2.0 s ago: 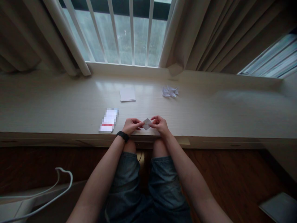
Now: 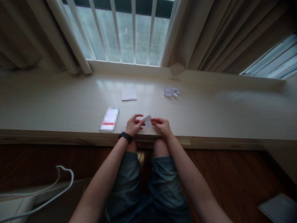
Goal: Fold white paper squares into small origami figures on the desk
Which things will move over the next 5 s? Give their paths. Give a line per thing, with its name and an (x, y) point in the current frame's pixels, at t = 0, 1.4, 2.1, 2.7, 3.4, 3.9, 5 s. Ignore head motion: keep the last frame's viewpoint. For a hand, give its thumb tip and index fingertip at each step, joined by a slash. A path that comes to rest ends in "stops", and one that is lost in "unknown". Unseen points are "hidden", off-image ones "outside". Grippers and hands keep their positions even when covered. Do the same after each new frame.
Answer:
left hand: (146, 121)/(144, 117) (146, 121)/(146, 120) (151, 123)/(149, 121) (149, 124)/(149, 123) (151, 126)/(149, 125) (150, 122)/(148, 123) (146, 117)/(145, 118)
right hand: (152, 122)/(151, 121) (151, 121)/(152, 121) (151, 120)/(151, 120) (150, 122)/(151, 124) (152, 120)/(152, 123) (149, 121)/(150, 124) (148, 123)/(149, 127)

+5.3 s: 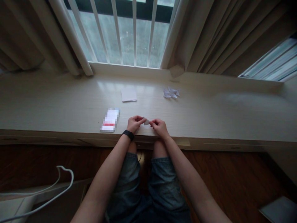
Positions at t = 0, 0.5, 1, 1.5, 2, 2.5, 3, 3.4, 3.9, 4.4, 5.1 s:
left hand: (146, 119)/(144, 120) (149, 123)/(148, 127) (149, 122)/(147, 124) (150, 123)/(149, 125) (148, 123)/(147, 125) (148, 121)/(148, 120) (147, 120)/(146, 119) (149, 122)/(148, 121) (149, 123)/(148, 121) (151, 125)/(152, 119) (151, 124)/(152, 119)
right hand: (150, 122)/(151, 125) (154, 119)/(155, 123) (150, 123)/(152, 119) (150, 124)/(151, 121) (153, 120)/(153, 122) (152, 122)/(152, 121) (150, 123)/(152, 119) (152, 122)/(153, 118) (152, 122)/(153, 118) (153, 123)/(153, 119) (152, 123)/(150, 120)

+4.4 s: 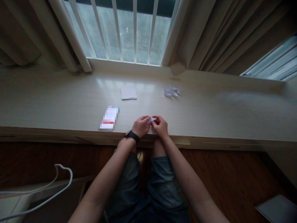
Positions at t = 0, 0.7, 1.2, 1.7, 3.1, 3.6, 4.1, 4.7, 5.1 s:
small folded white origami paper: (152, 120) (150, 120) (149, 120) (149, 120) (150, 120) (152, 120) (148, 124) (148, 127) (147, 127)
left hand: (150, 123)/(152, 117) (150, 122)/(152, 117) (148, 121)/(150, 118) (149, 120)/(148, 118) (150, 121)/(149, 120) (153, 124)/(150, 119) (147, 126)/(146, 122) (147, 129)/(148, 126) (145, 131)/(147, 126)
right hand: (152, 122)/(152, 118) (152, 121)/(150, 118) (153, 121)/(150, 117) (151, 120)/(150, 118) (151, 121)/(150, 120) (151, 120)/(152, 119) (151, 123)/(153, 124) (149, 123)/(149, 124) (148, 131)/(146, 124)

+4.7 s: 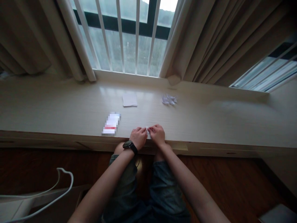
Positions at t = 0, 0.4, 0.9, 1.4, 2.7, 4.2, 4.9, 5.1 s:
right hand: (149, 129)/(149, 129) (148, 135)/(147, 130) (147, 134)/(144, 128) (149, 130)/(147, 125) (149, 128)/(147, 124) (148, 135)/(145, 129) stops

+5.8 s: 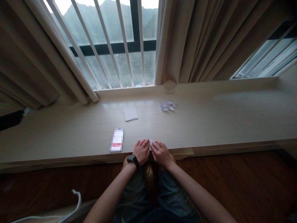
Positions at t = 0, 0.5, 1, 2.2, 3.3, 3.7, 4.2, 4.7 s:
small folded white origami paper: (151, 144) (151, 145) (150, 148) (149, 144) (148, 142) (148, 143) (147, 140) (146, 139)
left hand: (149, 149)/(152, 142) (149, 150)/(152, 143) (148, 152)/(152, 146) (148, 142)/(148, 142) (147, 140)/(146, 140) (147, 141)/(148, 141) (143, 138)/(143, 138) (140, 138)/(140, 137)
right hand: (153, 151)/(150, 145) (153, 151)/(150, 145) (153, 152)/(149, 145) (149, 140)/(149, 141) (151, 140)/(150, 140) (148, 140)/(148, 140) (151, 139)/(151, 138) (151, 139)/(151, 136)

